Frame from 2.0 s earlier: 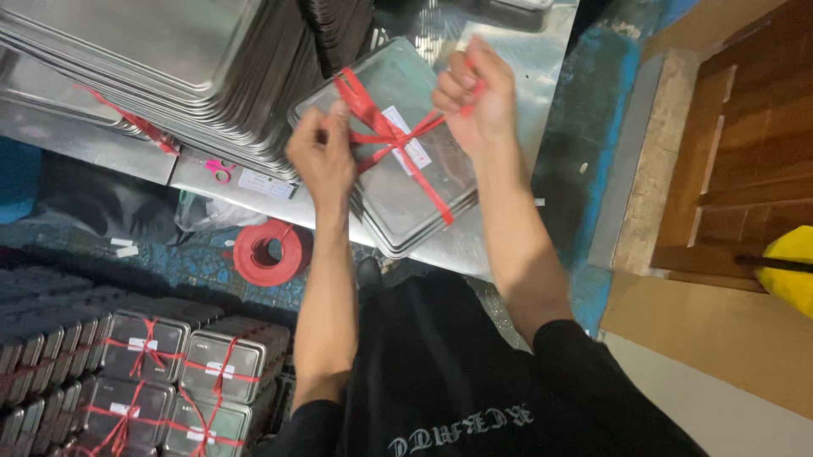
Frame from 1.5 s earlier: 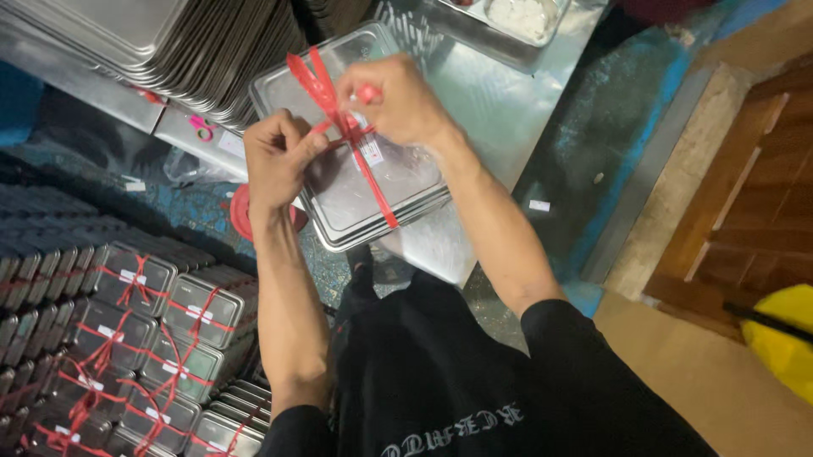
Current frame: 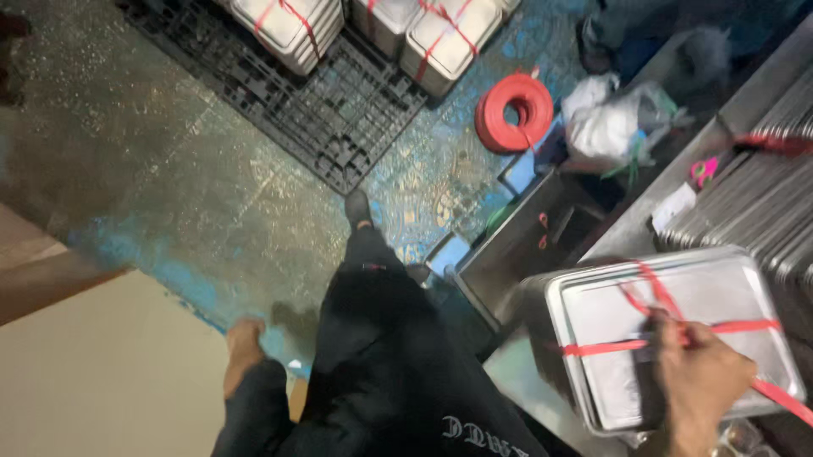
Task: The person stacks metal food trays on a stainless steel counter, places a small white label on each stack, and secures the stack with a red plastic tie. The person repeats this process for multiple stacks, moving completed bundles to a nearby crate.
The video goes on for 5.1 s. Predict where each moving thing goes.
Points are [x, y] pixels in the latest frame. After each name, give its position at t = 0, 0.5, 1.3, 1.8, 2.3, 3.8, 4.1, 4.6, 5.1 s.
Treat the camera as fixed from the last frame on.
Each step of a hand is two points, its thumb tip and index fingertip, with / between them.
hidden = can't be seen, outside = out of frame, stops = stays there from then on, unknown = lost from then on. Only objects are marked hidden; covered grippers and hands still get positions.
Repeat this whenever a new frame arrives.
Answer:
tied bundle of metal trays: [667, 340] [392, 128] [348, 45] stops
compartment tray with food: hidden hidden hidden [705, 431] [705, 431] [705, 431] [705, 431] [634, 358] hidden
metal tray lid: hidden hidden hidden hidden hidden hidden [599, 448] [608, 412] [604, 356]
left hand: [274, 311]/[262, 316] [330, 207]/[327, 204] [344, 75]/[301, 70] [516, 272]/[570, 268] unknown
right hand: [667, 323]/[684, 336] [390, 118]/[403, 125] [345, 87]/[348, 80] [468, 235]/[468, 235] [484, 366]/[482, 359] outside outside [635, 431]/[621, 424] [614, 377]/[627, 369]

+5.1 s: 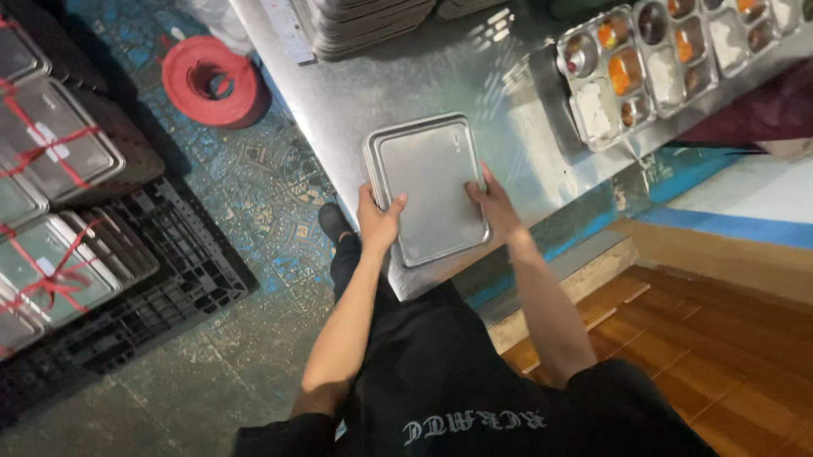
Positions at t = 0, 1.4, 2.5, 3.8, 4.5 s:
compartment tray with food: [675, 53] [675, 53] [675, 53] [653, 34] hidden
metal tray lid: [428, 188] [432, 168] hidden hidden hidden
metal tray lid: hidden [631, 157] [398, 179] stops
metal tray lid: hidden hidden hidden [664, 115] [569, 132]
left hand: [408, 190]/[381, 175] [565, 71]/[552, 66] [370, 183]/[323, 169] [632, 41]/[622, 39] [547, 132]/[508, 129]
right hand: [464, 176]/[472, 147] [677, 140]/[645, 148] [448, 165]/[461, 154] [708, 113]/[689, 134] [596, 127]/[583, 108]

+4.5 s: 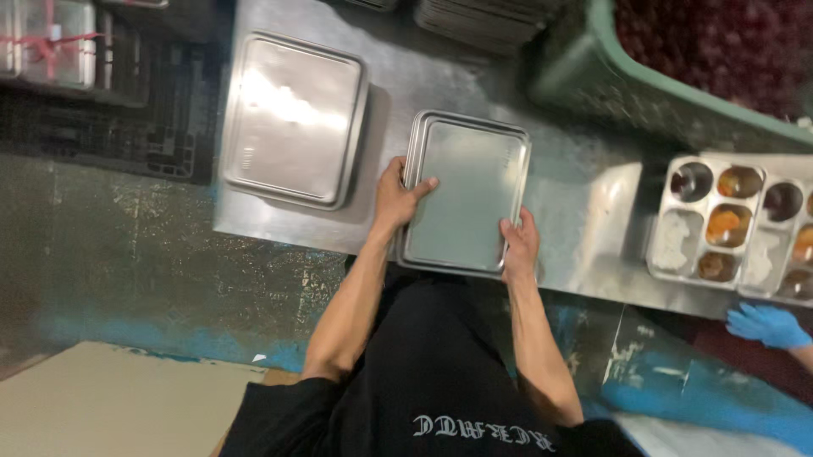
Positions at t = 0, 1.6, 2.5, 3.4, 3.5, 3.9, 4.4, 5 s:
compartment tray with food: [705, 222] [705, 222] [686, 223] hidden hidden hidden hidden hidden
compartment tray with food: [781, 241] [781, 241] [781, 241] [781, 241] [781, 241] [781, 241] [781, 241] [740, 237]
metal tray lid: [465, 193] [276, 113] [276, 113] [276, 113] [276, 113] hidden hidden hidden
metal tray lid: hidden hidden [648, 375] [468, 226] [452, 214] [281, 112] [230, 172] hidden
metal tray lid: hidden hidden hidden hidden hidden hidden [321, 126] [606, 407]
left hand: [437, 172]/[415, 151] [396, 38]/outside [656, 183]/[647, 175] [443, 205]/[424, 185] [423, 191]/[402, 164] [232, 53]/[211, 69] [316, 95]/[289, 52] [703, 225]/[684, 211]

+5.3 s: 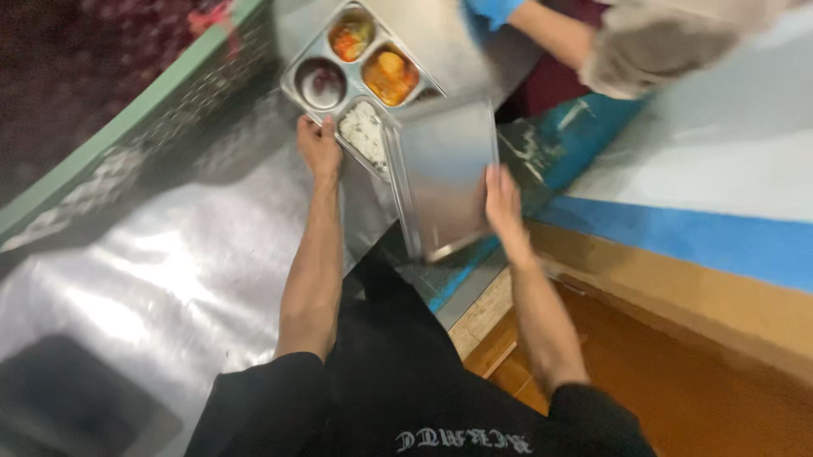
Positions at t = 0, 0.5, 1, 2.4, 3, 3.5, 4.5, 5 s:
metal tray lid: [445, 178] [278, 197] outside hidden hidden hidden hidden outside
metal tray lid: hidden hidden hidden outside [438, 283] [389, 259] outside hidden
left hand: [328, 104]/[318, 103] [261, 213]/[240, 205] outside outside [370, 202]/[382, 184] [266, 295]/[261, 256] outside outside
right hand: [486, 162]/[484, 165] [329, 187]/[325, 154] [113, 422]/[114, 369] outside [424, 279]/[406, 307] [387, 252]/[383, 277] outside outside

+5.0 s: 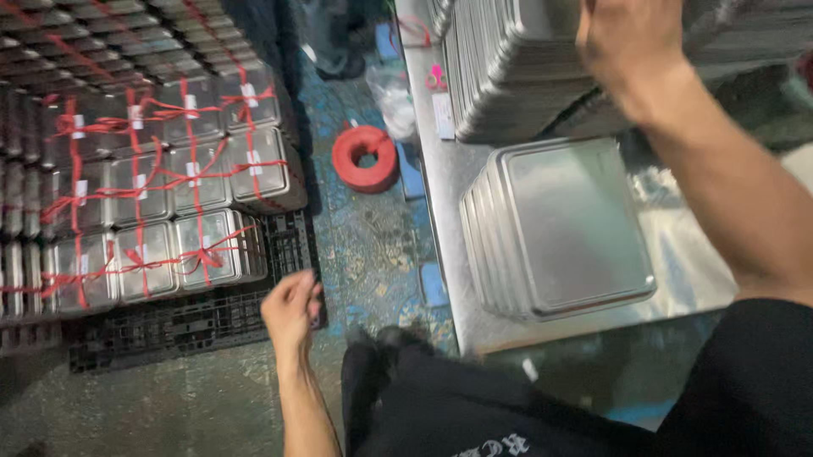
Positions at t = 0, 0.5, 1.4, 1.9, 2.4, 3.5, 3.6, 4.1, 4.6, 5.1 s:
small white label: hidden hidden hidden [404, 108] [415, 152] [524, 237] [542, 234] [572, 226] stops
left hand: [313, 285]/[312, 278] [390, 198]/[392, 189] [455, 131]/[451, 128] [403, 109]/[409, 97] [421, 153]/[425, 156] [526, 251]/[531, 245] [549, 246]/[556, 237] [573, 237]/[576, 232] [576, 232]/[575, 229] [573, 238]/[568, 232]

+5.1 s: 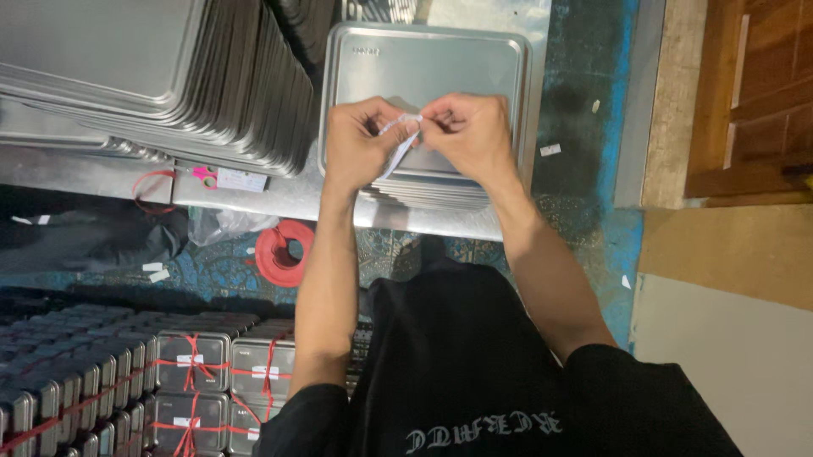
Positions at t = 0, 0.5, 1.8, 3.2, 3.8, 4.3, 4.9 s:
small white label: [403, 124] [406, 124] [180, 360] [430, 100] [437, 98] stops
red plastic tie strip: [150, 178] [150, 178] [150, 178] [150, 178] [150, 178] [136, 248] [119, 336]
left hand: [416, 123]/[409, 125] [413, 115]/[410, 112] [176, 380]/[181, 376] [392, 100]/[376, 47] [244, 197]/[238, 213] [170, 199]/[172, 195] outside
right hand: [423, 121]/[425, 117] [417, 115]/[422, 112] [216, 249]/[213, 252] [454, 105]/[482, 71] [441, 166]/[468, 181] [273, 254]/[258, 282] [99, 318]/[119, 304]

